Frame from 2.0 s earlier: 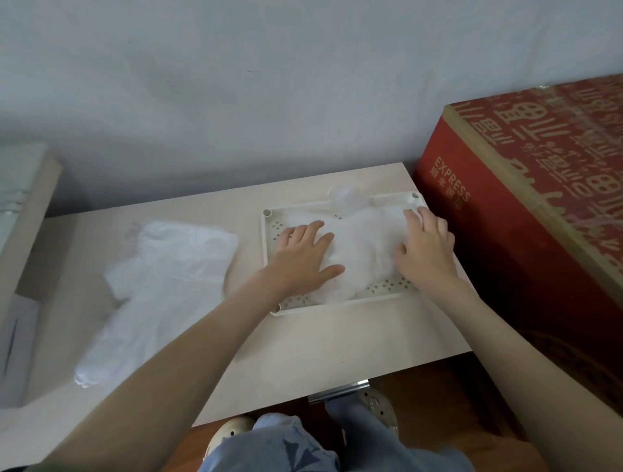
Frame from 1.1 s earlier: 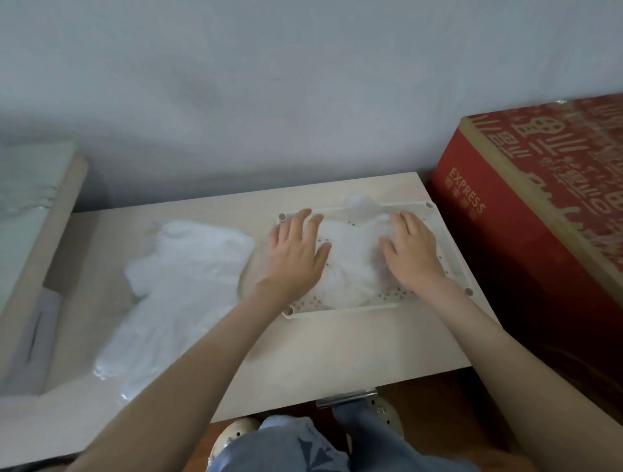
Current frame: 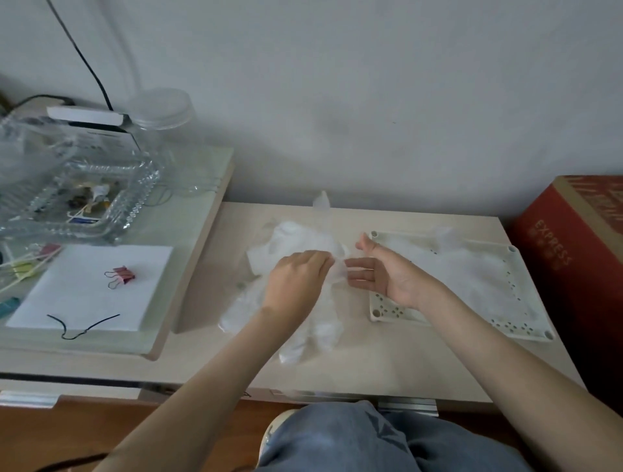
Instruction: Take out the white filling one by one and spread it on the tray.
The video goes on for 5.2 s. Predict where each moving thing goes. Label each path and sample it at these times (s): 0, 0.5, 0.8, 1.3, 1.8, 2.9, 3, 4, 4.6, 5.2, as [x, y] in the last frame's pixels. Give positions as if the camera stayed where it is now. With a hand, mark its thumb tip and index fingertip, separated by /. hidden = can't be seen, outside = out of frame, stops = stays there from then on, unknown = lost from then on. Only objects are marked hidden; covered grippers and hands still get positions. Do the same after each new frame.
translucent plastic glove: [316, 268] [410, 271] [443, 263] [462, 268] [457, 274] [460, 277] stops
left hand: [326, 259]/[324, 265] [412, 273]/[412, 257] [420, 230]/[403, 239] [429, 244]/[427, 250] [420, 244]/[418, 250] [448, 298]/[437, 263] [443, 284]/[426, 252] [447, 296]/[438, 255] [407, 247]/[401, 223] [302, 298]/[296, 295]
right hand: [357, 235]/[348, 246] [416, 247]/[404, 240] [473, 250]/[459, 239] [511, 241]/[484, 244] [484, 272]/[482, 273] [495, 278]/[488, 278] [495, 278]/[487, 278] [446, 276]/[456, 252] [465, 264]/[475, 244] [360, 284]/[353, 268]

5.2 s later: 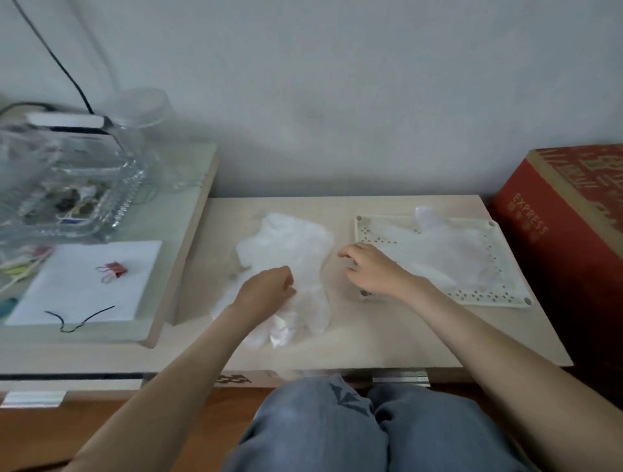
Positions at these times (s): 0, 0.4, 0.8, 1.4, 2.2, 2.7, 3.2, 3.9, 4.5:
translucent plastic glove: [285, 272] [282, 274] [341, 250] [430, 245] [435, 253] [443, 253] [445, 249] [441, 251] [446, 253]
left hand: [291, 284]/[286, 281] [285, 275]/[280, 277] [342, 252]/[337, 252] [405, 219]/[399, 227] [408, 223]/[407, 208] [431, 266]/[421, 237] [430, 227]/[423, 200] [427, 198]/[427, 184] [443, 278]/[445, 245]
right hand: [345, 266]/[339, 252] [331, 274]/[330, 268] [353, 212]/[333, 231] [460, 223]/[460, 223] [479, 251]/[473, 248] [496, 259]/[489, 253] [488, 246]/[480, 245] [497, 254]/[488, 254] [450, 258]/[465, 232]

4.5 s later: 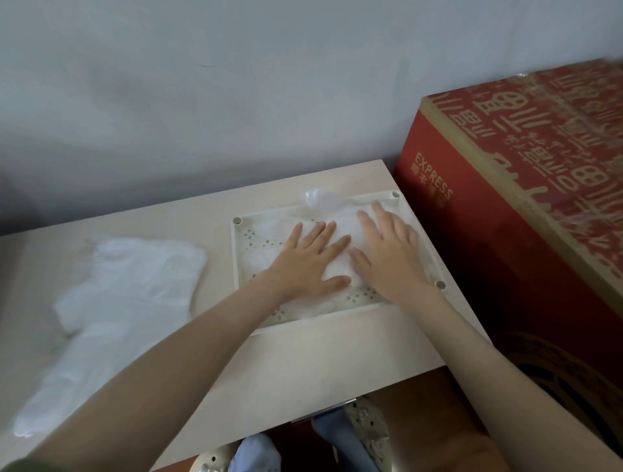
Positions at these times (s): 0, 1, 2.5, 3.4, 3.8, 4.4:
translucent plastic glove: [122, 321] [122, 321] [305, 241] [329, 246] [328, 229] [338, 233]
left hand: [348, 276]/[347, 233] [177, 328]/[155, 309] [266, 221]/[271, 235] [305, 215]/[299, 226] [289, 206]/[301, 248] [302, 250]/[302, 258]
right hand: [353, 248]/[365, 213] [257, 251]/[254, 223] [342, 229]/[334, 220] [367, 238]/[363, 227] [377, 205]/[383, 195] [390, 219]/[392, 213]

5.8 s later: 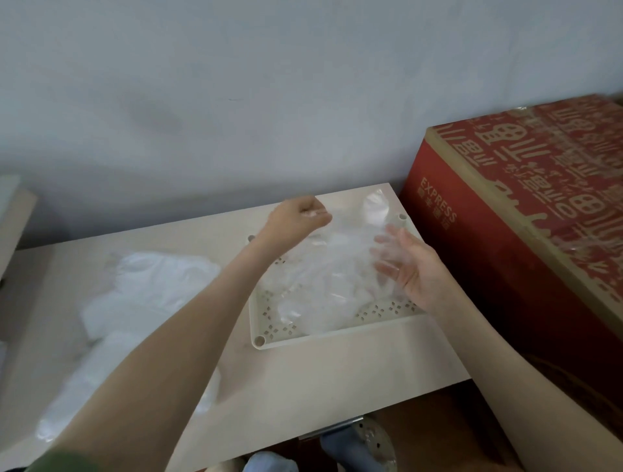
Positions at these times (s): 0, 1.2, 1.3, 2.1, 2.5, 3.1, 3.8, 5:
left hand: [329, 213]/[323, 219] [320, 248]/[309, 253] [315, 242]/[291, 241] [339, 288]/[347, 238] [367, 271]/[342, 235] [306, 273]/[324, 267] [325, 294]/[323, 257] [329, 287]/[329, 252]
right hand: [397, 230]/[381, 231] [372, 248]/[366, 242] [374, 252]/[366, 244] [348, 263]/[337, 261] [353, 249]/[349, 247] [371, 266]/[361, 257] [377, 273]/[373, 267] [409, 266]/[414, 250]

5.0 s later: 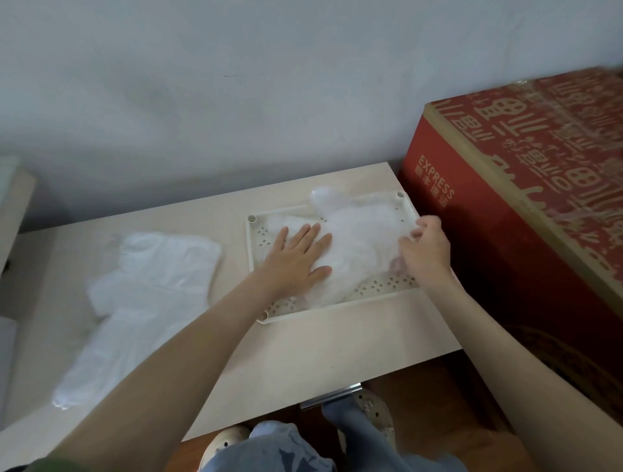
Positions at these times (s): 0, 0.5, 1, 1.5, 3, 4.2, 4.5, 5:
translucent plastic glove: [146, 307] [146, 307] [146, 307] [135, 322] [303, 248] [344, 236] [339, 231] [332, 242]
left hand: [328, 264]/[328, 230] [323, 267]/[327, 233] [203, 265]/[194, 255] [163, 310]/[157, 306] [269, 197]/[269, 206] [244, 226]/[250, 205] [279, 205]/[294, 227] [292, 214]/[294, 236]
right hand: [406, 242]/[412, 227] [352, 250]/[360, 221] [303, 253]/[294, 222] [203, 280]/[197, 268] [346, 211]/[340, 208] [392, 211]/[389, 205] [386, 207]/[389, 202] [375, 220]/[382, 216]

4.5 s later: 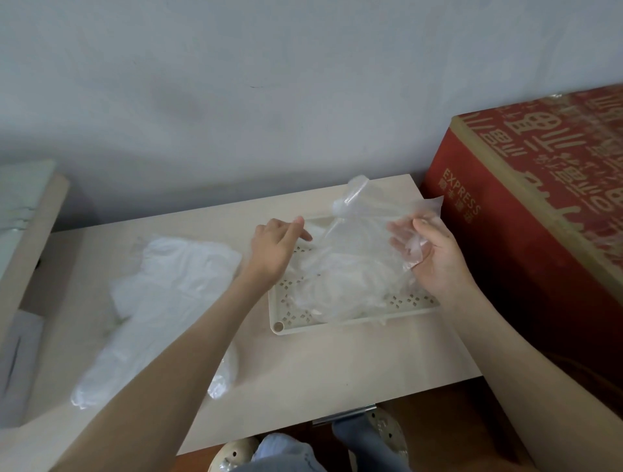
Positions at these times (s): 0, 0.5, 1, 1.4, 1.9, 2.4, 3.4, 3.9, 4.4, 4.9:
translucent plastic glove: [362, 245] [354, 256] [352, 258] [354, 263] [359, 262] [356, 262] [356, 262] [356, 262] hidden hidden
translucent plastic glove: [165, 307] [165, 307] [165, 307] [165, 307] [165, 307] [165, 307] [165, 307] [168, 309] [265, 269] [337, 257]
left hand: [300, 215]/[314, 237] [312, 224]/[313, 246] [312, 217]/[300, 204] [310, 224]/[305, 190] [355, 275]/[355, 241] [352, 284]/[346, 242] [198, 320]/[184, 297] [173, 290]/[173, 290] [220, 224]/[192, 209] [307, 215]/[307, 221]
right hand: [410, 221]/[413, 216] [397, 234]/[404, 230] [397, 234]/[398, 230] [403, 231]/[399, 235] [407, 234]/[406, 246] [366, 257]/[368, 231] [241, 282]/[234, 268] [175, 264]/[212, 271] [280, 229]/[272, 217] [364, 227]/[358, 218]

